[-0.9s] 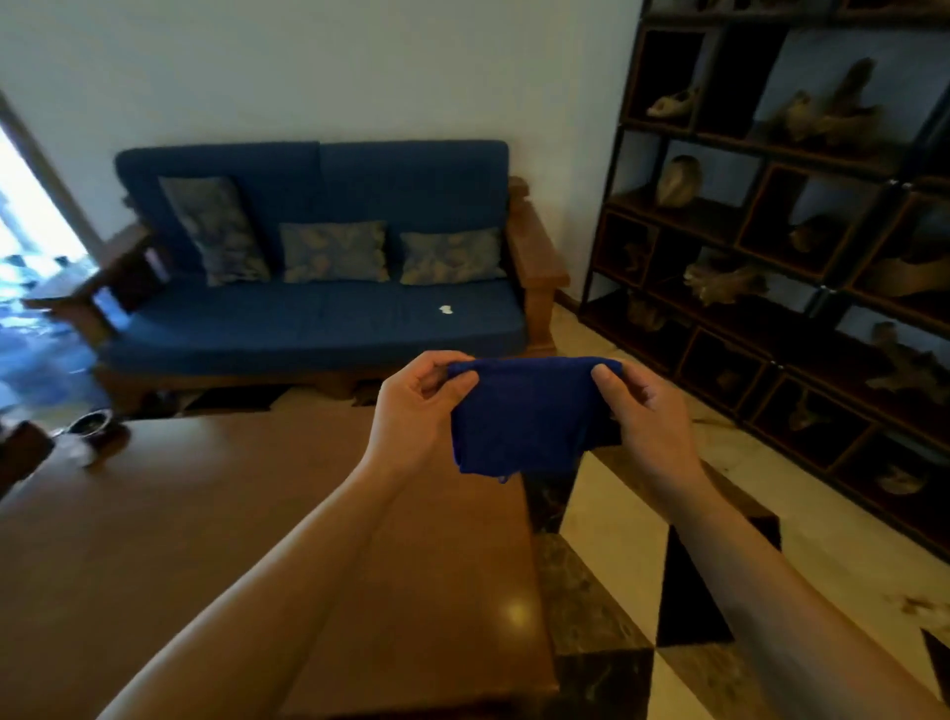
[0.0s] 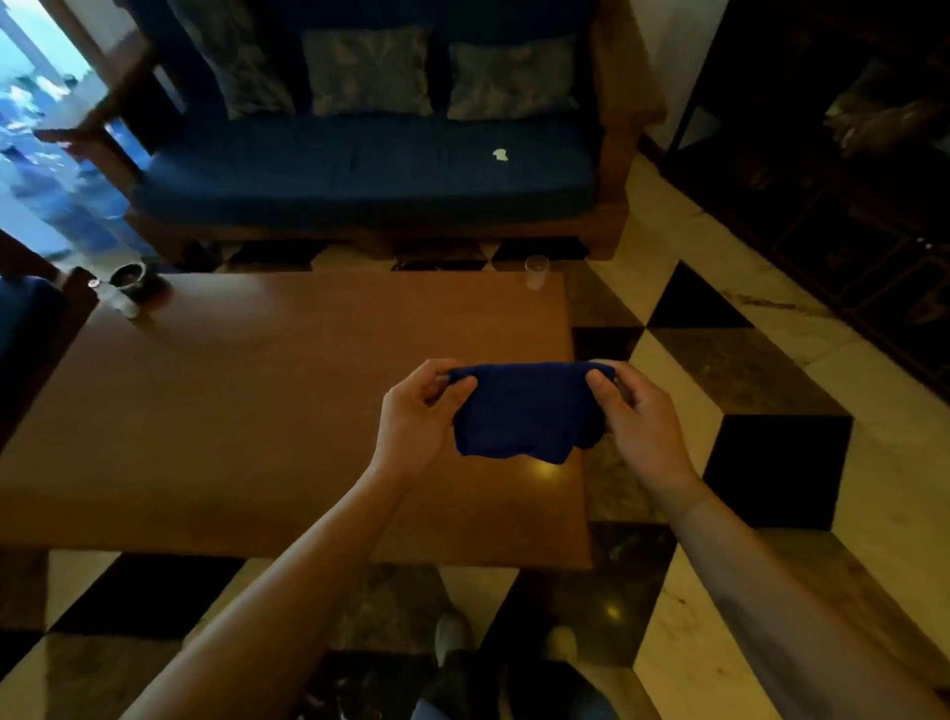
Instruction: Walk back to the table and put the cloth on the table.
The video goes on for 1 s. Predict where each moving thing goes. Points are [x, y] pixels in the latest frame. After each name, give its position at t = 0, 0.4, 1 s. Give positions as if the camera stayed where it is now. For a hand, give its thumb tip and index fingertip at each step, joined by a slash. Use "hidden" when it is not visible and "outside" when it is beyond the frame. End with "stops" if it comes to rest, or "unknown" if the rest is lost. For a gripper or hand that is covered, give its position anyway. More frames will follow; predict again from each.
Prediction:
folded blue cloth: [528, 408] [528, 527] [527, 513]
left hand: [465, 382]/[471, 370] [486, 512]/[490, 507] [499, 480]/[498, 481]
right hand: [591, 372]/[576, 368] [567, 505]/[558, 502] [552, 479]/[551, 481]

